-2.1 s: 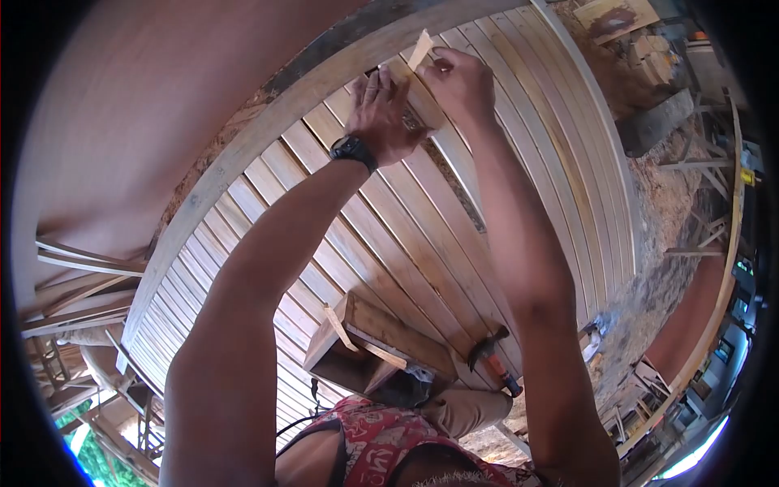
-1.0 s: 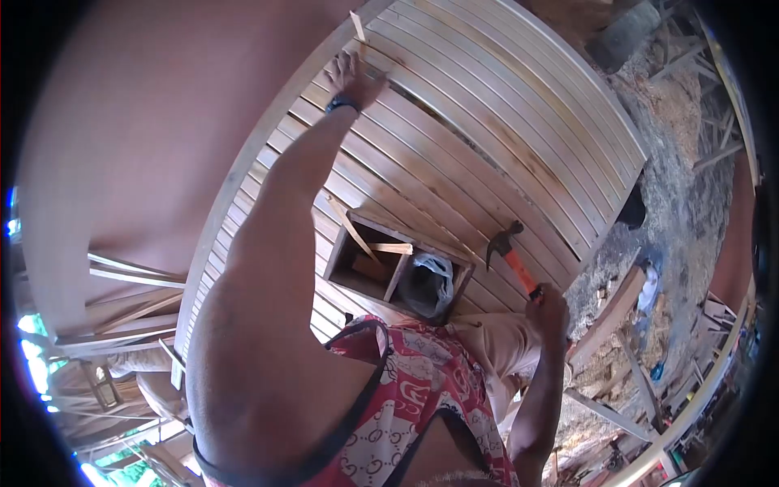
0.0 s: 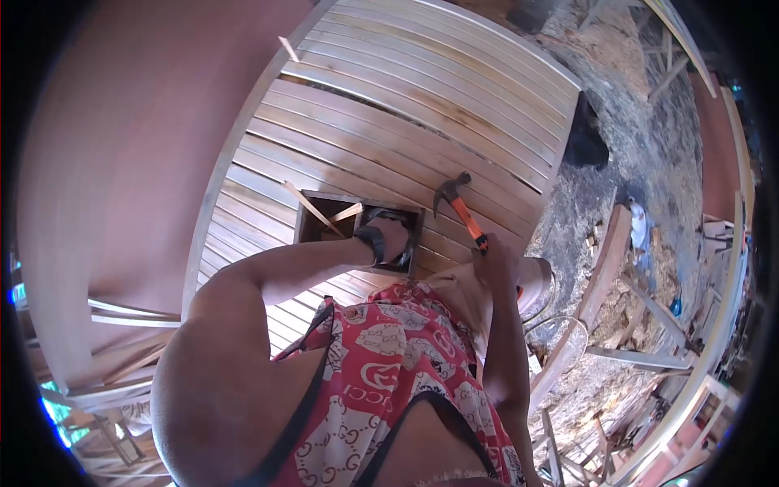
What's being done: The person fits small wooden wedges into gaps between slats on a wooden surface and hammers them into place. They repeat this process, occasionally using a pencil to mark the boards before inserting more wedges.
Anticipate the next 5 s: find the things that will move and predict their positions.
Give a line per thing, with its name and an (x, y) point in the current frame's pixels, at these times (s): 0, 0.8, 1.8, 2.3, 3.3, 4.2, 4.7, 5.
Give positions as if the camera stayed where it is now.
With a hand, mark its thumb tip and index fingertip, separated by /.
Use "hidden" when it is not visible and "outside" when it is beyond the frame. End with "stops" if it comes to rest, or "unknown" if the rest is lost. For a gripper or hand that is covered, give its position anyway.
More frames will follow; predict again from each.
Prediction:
claw hammer with orange and black handle: (473, 229) (487, 253) (485, 244) (480, 238) (338, 87) (290, 66) (292, 59) (296, 71)
left hand: (397, 243)/(392, 243) (419, 234)/(416, 223) (406, 247)/(412, 232) (387, 221)/(382, 218) (282, 68)/(281, 67) (283, 70)/(282, 67) (294, 72)/(264, 62) (295, 72)/(261, 66)
right hand: (479, 249)/(487, 243) (478, 256)/(480, 250) (483, 260)/(485, 254) (481, 258)/(486, 253) (347, 122)/(352, 118) (291, 78)/(303, 76) (292, 71)/(303, 68) (297, 80)/(310, 79)

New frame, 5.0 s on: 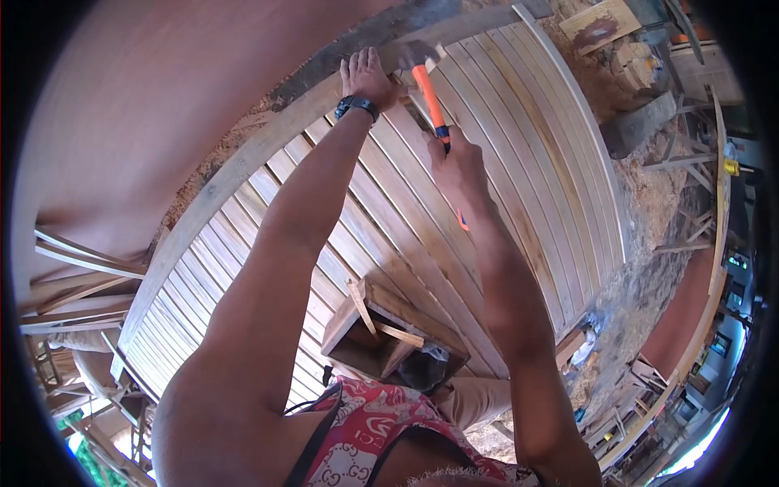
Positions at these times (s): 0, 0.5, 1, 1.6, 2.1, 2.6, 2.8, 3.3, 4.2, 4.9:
claw hammer with orange and black handle: (437, 122) (440, 110) (444, 119) (429, 120) (520, 355) (487, 457) (470, 464) (457, 449) (449, 455) (440, 452)
thin wooden wedge: (436, 56) (436, 56) (436, 56) (436, 56) (436, 56) (425, 56) (455, 24) (533, 218) (516, 200) (616, 418)
left hand: (410, 87)/(370, 45) (407, 87)/(369, 43) (408, 85)/(370, 42) (401, 83)/(367, 45) (414, 88)/(395, 54) (436, 63)/(422, 51) (458, 19)/(442, 14) (541, 208)/(526, 196) (526, 190)/(513, 177) (628, 409)/(629, 395)
right hand: (429, 135)/(444, 142) (425, 135)/(440, 138) (431, 135)/(442, 139) (423, 133)/(436, 140) (511, 375)/(523, 377) (471, 465)/(464, 473) (451, 472)/(446, 480) (444, 457)/(437, 460) (440, 457)/(429, 461) (429, 453)/(420, 455)

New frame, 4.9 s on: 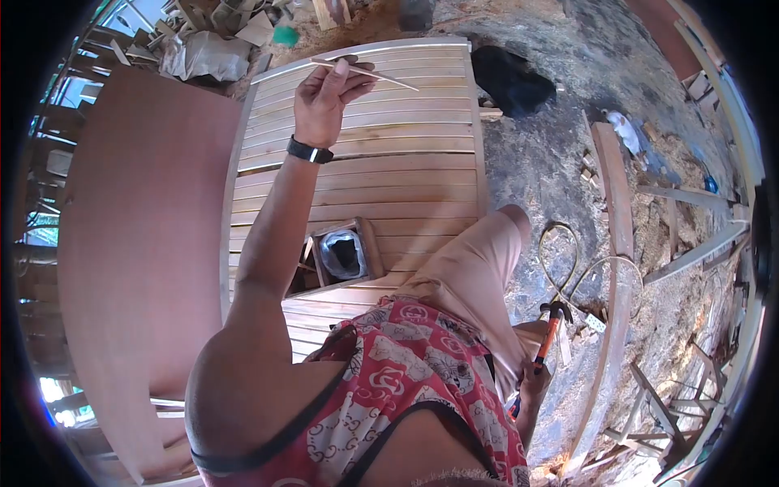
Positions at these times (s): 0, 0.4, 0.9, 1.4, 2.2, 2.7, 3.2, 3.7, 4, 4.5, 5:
claw hammer with orange and black handle: (544, 348) (542, 355) (544, 357) (544, 357) (541, 360) (540, 361) (541, 361) (544, 358) (523, 286) (443, 232) (443, 230)
thin wooden wedge: (364, 73) (404, 98) (424, 137) (412, 146) (406, 152) (413, 171) (385, 166) (361, 169) (362, 178) (409, 111) (445, 109)
left hand: (340, 63)/(355, 61) (366, 81)/(386, 77) (413, 118)/(420, 108) (405, 131)/(416, 118) (414, 150)/(415, 136) (407, 134)/(416, 143) (380, 133)/(396, 141) (348, 142)/(360, 142) (351, 160)/(362, 156) (419, 114)/(417, 109) (452, 109)/(443, 111)
right hand: (528, 359)/(526, 370) (527, 363)/(525, 374) (526, 365)/(523, 378) (526, 365)/(524, 376) (526, 364)/(524, 377) (525, 362)/(524, 377) (525, 361)/(524, 377) (526, 362)/(528, 372) (516, 309)/(523, 303) (440, 233)/(445, 221) (511, 312)/(522, 302)

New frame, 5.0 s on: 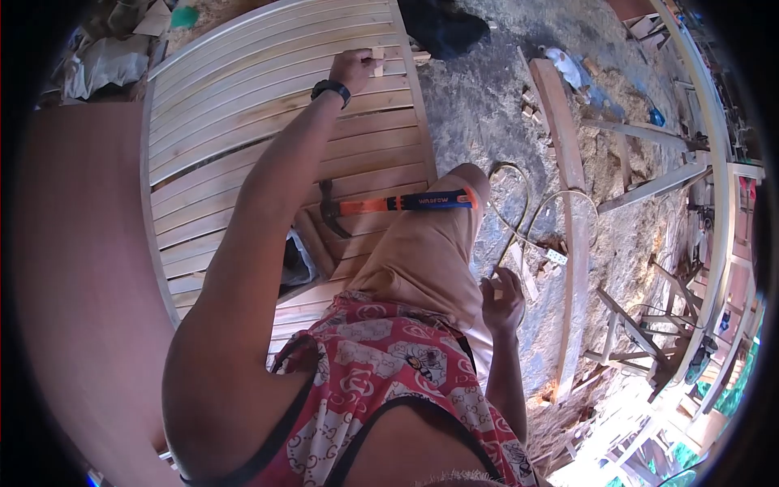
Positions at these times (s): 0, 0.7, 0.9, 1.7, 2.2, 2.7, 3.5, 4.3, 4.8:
thin wooden wedge: (377, 61) (377, 28) (379, 34) (390, 44) (389, 45) (386, 45) (381, 32) (461, 153) (344, 104)
left hand: (384, 60)/(372, 63) (381, 27)/(377, 22) (383, 31)/(377, 29) (394, 44)/(384, 47) (393, 44)/(381, 47) (391, 45)/(383, 45) (386, 32)/(376, 31) (454, 159)/(455, 154) (351, 101)/(344, 92)
right hand: (486, 281)/(497, 269) (496, 298)/(497, 296) (495, 294)/(496, 293) (495, 293)/(494, 292) (494, 291)/(494, 290) (497, 291)/(497, 290) (497, 292)/(496, 290) (502, 249)/(509, 236) (395, 204)/(384, 180)

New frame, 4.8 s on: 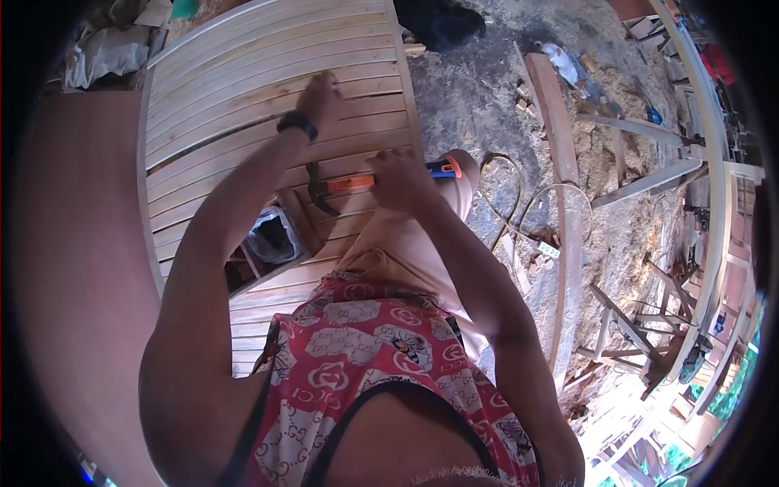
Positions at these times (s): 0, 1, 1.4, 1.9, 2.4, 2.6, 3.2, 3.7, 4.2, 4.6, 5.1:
claw hammer with orange and black handle: (380, 179) (421, 100) (411, 100) (399, 112) (420, 88) (421, 74) (420, 73) (402, 96) (439, 101) (451, 84) (441, 106)
thin wooden wedge: (333, 88) (319, 71) stops
left hand: (340, 85)/(334, 77) (333, 67)/(322, 60) stops
right hand: (380, 183)/(369, 160) (391, 78)/(391, 73) (381, 80)/(383, 84) (377, 101)/(387, 80) (393, 81)/(381, 59) (396, 80)/(382, 65) (401, 75)/(379, 63) (400, 98)/(381, 79) (419, 114)/(426, 124) (422, 90)/(441, 101) (428, 116)/(449, 125)

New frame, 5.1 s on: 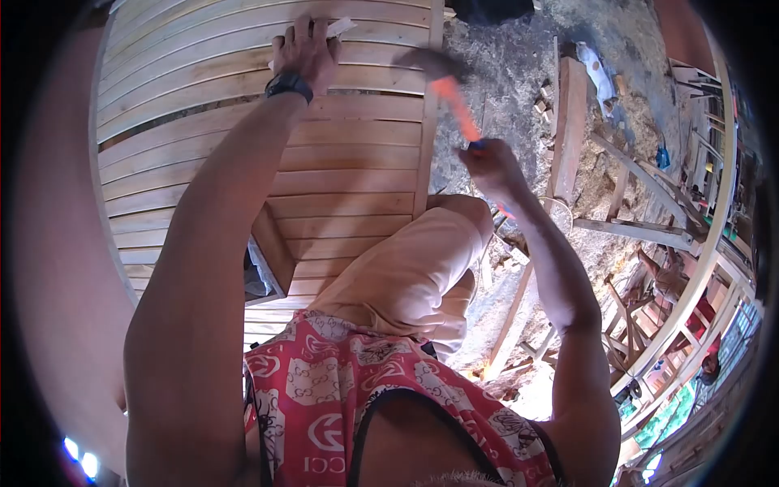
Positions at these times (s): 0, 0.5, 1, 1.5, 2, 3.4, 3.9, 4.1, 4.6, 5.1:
claw hammer with orange and black handle: (471, 136) (473, 161) (349, 244) (340, 259) stops
thin wooden wedge: (315, 40) (318, 37) (327, 57) (344, 252) (437, 211) (440, 206) (422, 85) stops
long wooden slat: (251, 88) (251, 88) (251, 88) (251, 88) (251, 88) (251, 88) (251, 88) (236, 87) (239, 108) (264, 106)
left hand: (334, 39)/(324, 20) (332, 35)/(323, 19) (333, 64)/(314, 62) (354, 280)/(354, 241) (245, 275)/(250, 267) (240, 278)/(243, 268) (211, 126)/(191, 106) (203, 127)/(165, 108) (202, 127)/(180, 108) (269, 118)/(256, 87)
right hand: (452, 149)/(473, 165) (450, 181)/(468, 200) (355, 276)/(362, 260) (361, 278)/(362, 261) (418, 221)/(415, 210) (419, 215)/(417, 204) (419, 93)/(422, 87) (422, 95)/(419, 92) (422, 95)/(423, 89) (418, 91)/(422, 86)

